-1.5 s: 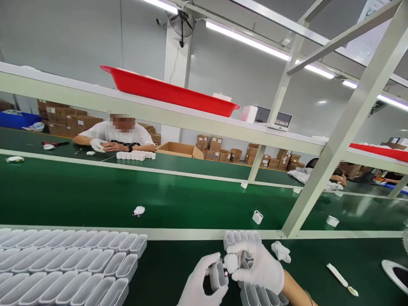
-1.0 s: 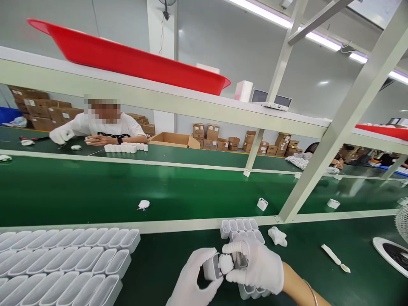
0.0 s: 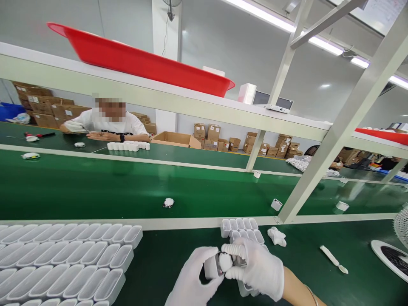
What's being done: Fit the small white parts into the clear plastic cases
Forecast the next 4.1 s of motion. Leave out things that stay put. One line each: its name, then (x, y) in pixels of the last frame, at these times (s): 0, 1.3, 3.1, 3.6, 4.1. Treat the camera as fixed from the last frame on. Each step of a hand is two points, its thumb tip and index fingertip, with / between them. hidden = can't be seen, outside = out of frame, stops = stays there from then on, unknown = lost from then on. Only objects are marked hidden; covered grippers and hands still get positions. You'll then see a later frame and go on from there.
translucent plastic case: (212, 267) (212, 267) hidden hidden (307, 208)
translucent plastic case: (226, 227) (226, 227) (228, 229) (218, 259) (211, 258)
small white part: (168, 202) (168, 202) (168, 202) (203, 207) (235, 211)
left hand: (218, 270)/(219, 253) (217, 273)/(216, 253) (225, 247)/(229, 229) (217, 262)/(216, 264) (214, 263)/(213, 242)

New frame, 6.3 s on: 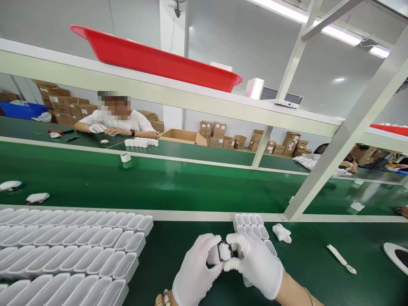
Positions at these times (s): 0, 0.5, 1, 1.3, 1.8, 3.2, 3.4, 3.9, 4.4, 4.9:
translucent plastic case: (216, 253) (217, 252) (213, 253) (216, 251) (217, 256) (220, 260) (222, 263) (220, 258) (233, 205) (300, 227)
small white part: (225, 252) (224, 250) (219, 250) (218, 252) (218, 255) (220, 259) (221, 258) (222, 255) (232, 200) (253, 205)
left hand: (215, 260)/(220, 242) (216, 259)/(219, 239) (217, 254)/(217, 240) (216, 257)/(219, 235) (219, 259)/(223, 241) (228, 274)/(227, 246) (231, 272)/(231, 251) (230, 266)/(229, 233) (218, 249)/(218, 230) (220, 237)/(225, 231)
right hand: (223, 262)/(226, 257) (228, 263)/(225, 224) unknown

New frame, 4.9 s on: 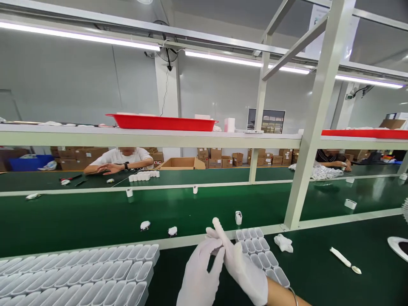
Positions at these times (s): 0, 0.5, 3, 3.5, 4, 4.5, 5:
translucent plastic case: hidden hidden (248, 294) (227, 279) (222, 270) stops
small white part: (173, 230) (173, 230) (173, 230) (173, 230) (220, 208) (225, 247) (221, 246)
left hand: (217, 248)/(222, 243) (218, 250)/(226, 249) outside/(246, 305) (232, 283)/(228, 278) (224, 276)/(223, 260) (223, 274)/(222, 258) (221, 275)/(222, 258)

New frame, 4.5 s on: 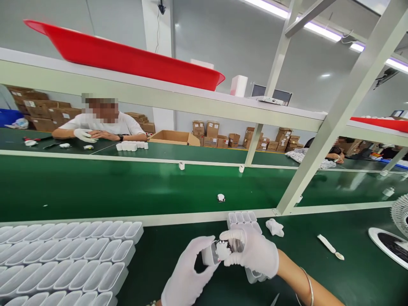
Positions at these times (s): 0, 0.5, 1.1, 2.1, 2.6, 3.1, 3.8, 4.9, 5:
translucent plastic case: (210, 254) (206, 252) (214, 255) (216, 260) (209, 259) (215, 245) (234, 205) (247, 203) (246, 202)
translucent plastic case: (239, 250) (239, 250) (239, 250) (239, 250) (239, 250) (239, 250) (239, 250) (219, 256) (218, 254)
small white part: (222, 250) (222, 251) (217, 259) (216, 261) (212, 258) (205, 243) (221, 201) (240, 199) hidden
small white part: (221, 197) (221, 197) (221, 197) (221, 197) (243, 199) (265, 201) (281, 206) (252, 219) (250, 217)
left hand: (213, 258)/(213, 242) (210, 258)/(213, 241) (214, 263)/(216, 245) (212, 266)/(213, 246) (212, 271)/(215, 244) (214, 249)/(206, 234) (224, 209)/(221, 203) (222, 265)/(217, 272) (222, 260)/(217, 265)
right hand: (223, 267)/(221, 249) (221, 266)/(221, 252) (215, 262)/(212, 227) unknown

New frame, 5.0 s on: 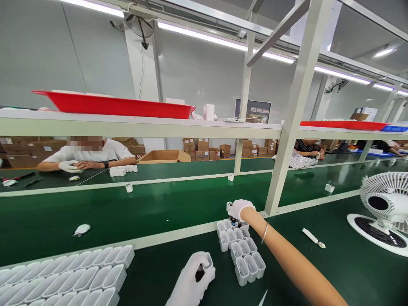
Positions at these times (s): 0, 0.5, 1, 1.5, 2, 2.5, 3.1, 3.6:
translucent plastic case: (229, 207) (228, 206) (226, 203) (223, 199) stops
translucent plastic case: (207, 262) (205, 269) (203, 274) (200, 266) (200, 265) (196, 265) (191, 264) (190, 264)
small white part: (233, 220) (231, 218) (227, 216) (215, 258) (214, 259) (212, 264) (210, 265) (208, 266)
left hand: (211, 267)/(207, 273) (213, 275)/(214, 270) (211, 279)/(214, 263) (208, 274)/(207, 254) (207, 278)/(207, 258) stops

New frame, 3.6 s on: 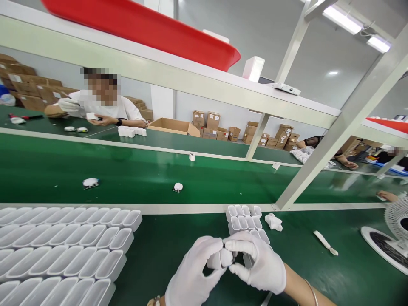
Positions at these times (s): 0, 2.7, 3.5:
translucent plastic case: (215, 259) (281, 196) (281, 196)
small white part: (178, 187) (231, 199) (228, 242)
left hand: (219, 261)/(224, 246) (210, 246)/(210, 227) (212, 249)/(215, 232)
right hand: (231, 266)/(226, 244) (225, 199)/(226, 193) (227, 256)/(227, 240)

